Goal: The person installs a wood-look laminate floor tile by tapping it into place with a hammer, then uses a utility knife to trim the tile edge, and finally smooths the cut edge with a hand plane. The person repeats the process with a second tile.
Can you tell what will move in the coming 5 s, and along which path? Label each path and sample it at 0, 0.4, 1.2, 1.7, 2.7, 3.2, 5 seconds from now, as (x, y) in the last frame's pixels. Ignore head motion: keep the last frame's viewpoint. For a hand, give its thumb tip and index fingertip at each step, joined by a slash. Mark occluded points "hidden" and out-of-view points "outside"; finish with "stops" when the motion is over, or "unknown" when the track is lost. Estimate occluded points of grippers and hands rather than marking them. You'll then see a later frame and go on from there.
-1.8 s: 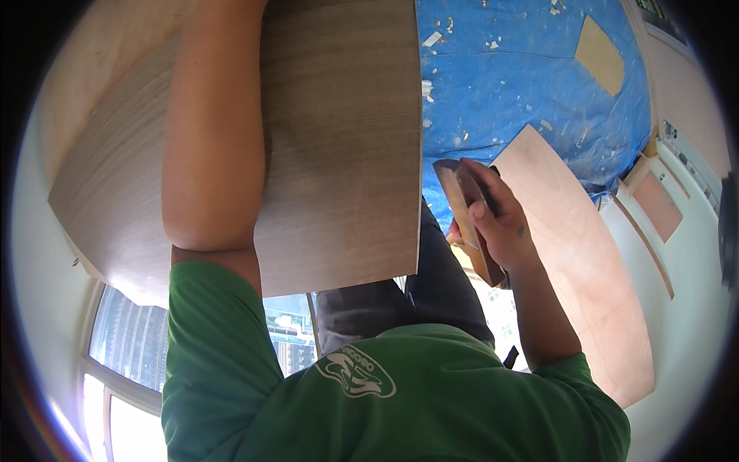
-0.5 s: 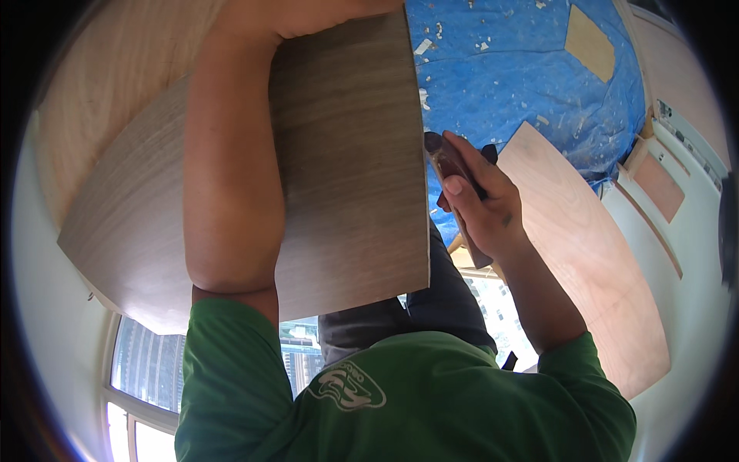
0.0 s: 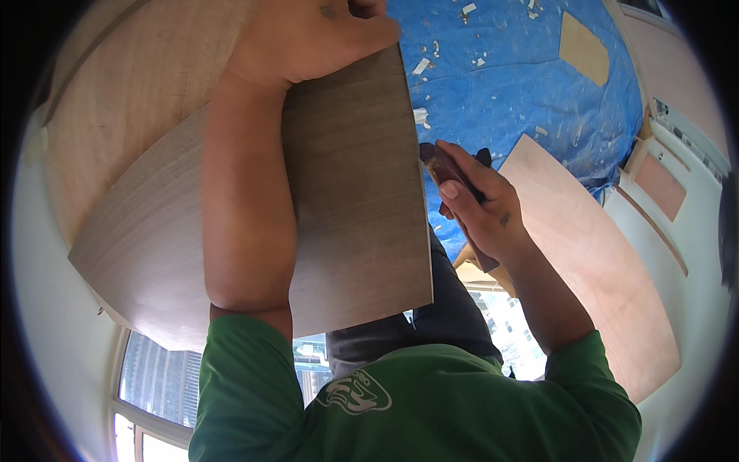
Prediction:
reddish-brown wooden hand plane: (457, 202) (453, 172) (449, 138) (449, 127) (508, 93) (455, 62) (434, 110)
left hand: (382, 24)/(360, 26) (383, 6)/(377, 11) (373, 32)/(375, 33) (376, 32)/(372, 36) (379, 29)/(375, 25) outside outside
right hand: (441, 183)/(437, 149) (443, 133)/(431, 111) (437, 90)/(432, 64) (433, 77)/(427, 51) (560, 56)/(505, 31) (531, 20)/(444, 7) (434, 72)/(442, 89)

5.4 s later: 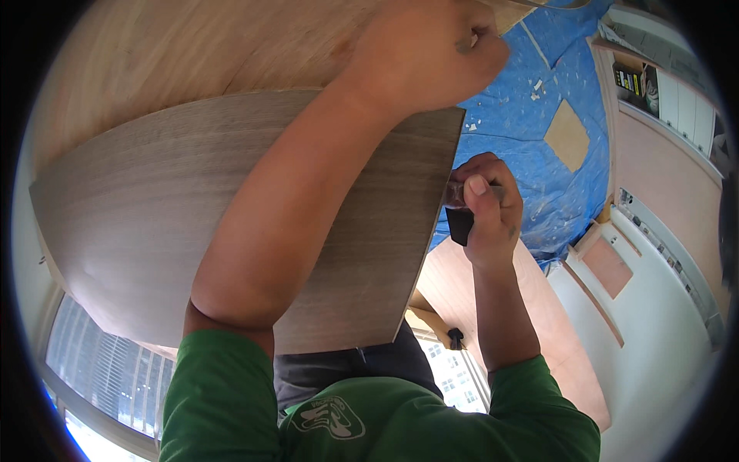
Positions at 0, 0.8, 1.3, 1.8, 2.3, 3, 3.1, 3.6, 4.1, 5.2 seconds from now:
reddish-brown wooden hand plane: (458, 196) (474, 145) (477, 134) (490, 97) (603, 74) outside outside outside outside outside
left hand: (490, 42)/(475, 43) (477, 53)/(483, 32) (477, 40)/(484, 19) (474, 24)/(484, 6) (525, 104)/(535, 47) (516, 76)/(488, 54) (510, 79)/(489, 58) (500, 81)/(490, 61) (462, 15)/(547, 72) outside/(532, 41)
right hand: (471, 174)/(468, 188) (489, 114)/(479, 131) (491, 103)/(479, 120) (526, 69)/(493, 79) unknown

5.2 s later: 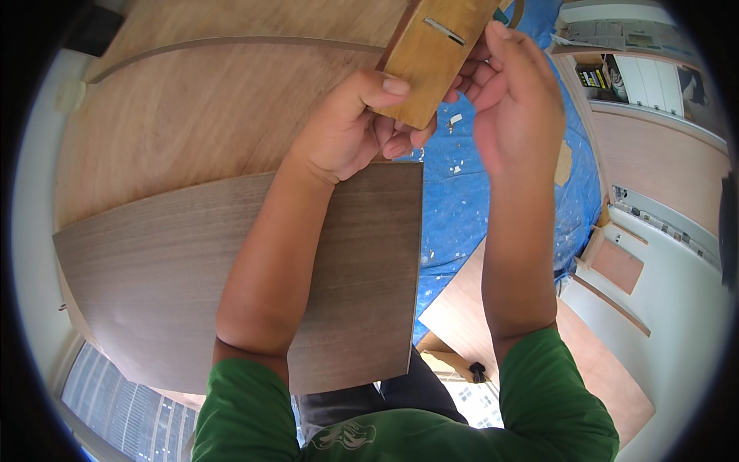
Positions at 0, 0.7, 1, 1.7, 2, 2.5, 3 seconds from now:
reddish-brown wooden hand plane: (436, 49) (482, 50) (524, 94) (478, 134) (485, 140) (505, 141) (484, 124)
left hand: (396, 77)/(449, 100) (460, 142)/(450, 102) (426, 103)/(425, 81) (388, 84)/(394, 68) (389, 88)/(398, 68) (413, 86)/(415, 66) (472, 156)/(457, 88)
right hand: (507, 24)/(472, 27) (454, 80)/(442, 61) (492, 111)/(495, 106) (474, 146)/(471, 155) (470, 148)/(471, 155) (471, 177)/(499, 162) (437, 181)/(497, 149)

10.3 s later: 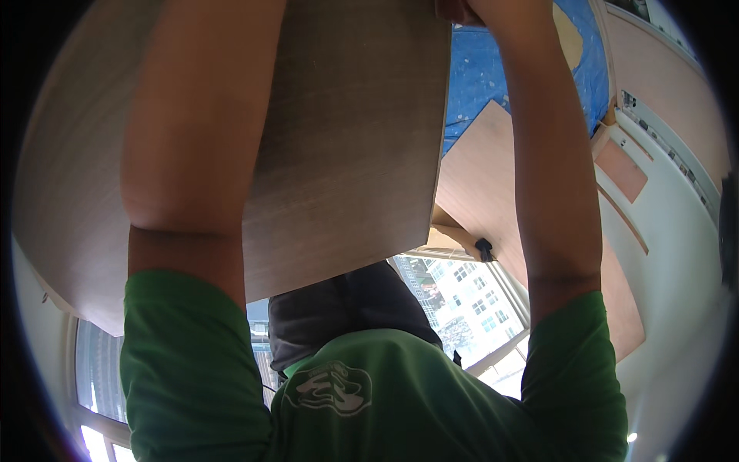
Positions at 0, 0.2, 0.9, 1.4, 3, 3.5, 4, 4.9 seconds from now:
reddish-brown wooden hand plane: (453, 9) (444, 38) (436, 218) (522, 96) (437, 206) (488, 242) (535, 200) (505, 153)
right hand: outside outside (408, 249)/(442, 237) (508, 100)/(517, 95) (405, 236)/(446, 210) (486, 258)/(484, 232) (555, 219)/(517, 182) (589, 157)/(578, 151)

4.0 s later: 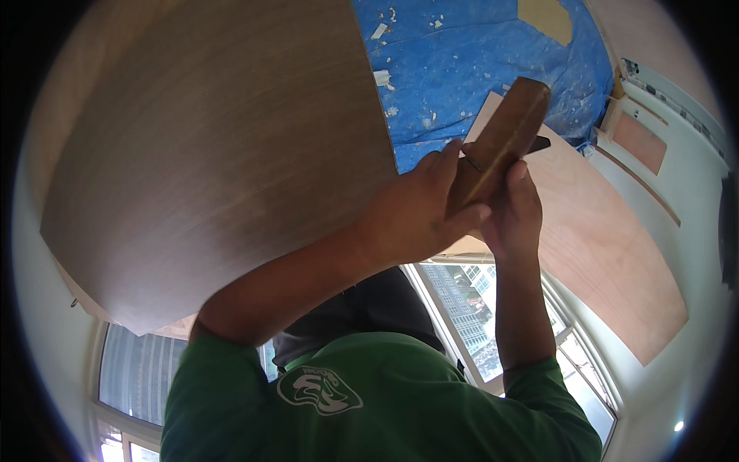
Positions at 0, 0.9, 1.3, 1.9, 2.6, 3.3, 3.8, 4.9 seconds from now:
reddish-brown wooden hand plane: (499, 148) (446, 105) (450, 121) (480, 124) (484, 104) (474, 58) outside (366, 27)
left hand: (493, 213)/(457, 133) (437, 145)/(421, 96) (432, 173)/(418, 108) (461, 182)/(441, 105) (470, 165)/(438, 81) (458, 144)/(402, 46) outside outside
right hand: (527, 163)/(482, 139) (565, 104)/(557, 104) (463, 148)/(457, 158) (555, 115)/(532, 93) (532, 171)/(532, 173) (478, 91)/(437, 83) outside (334, 11)/(373, 15)

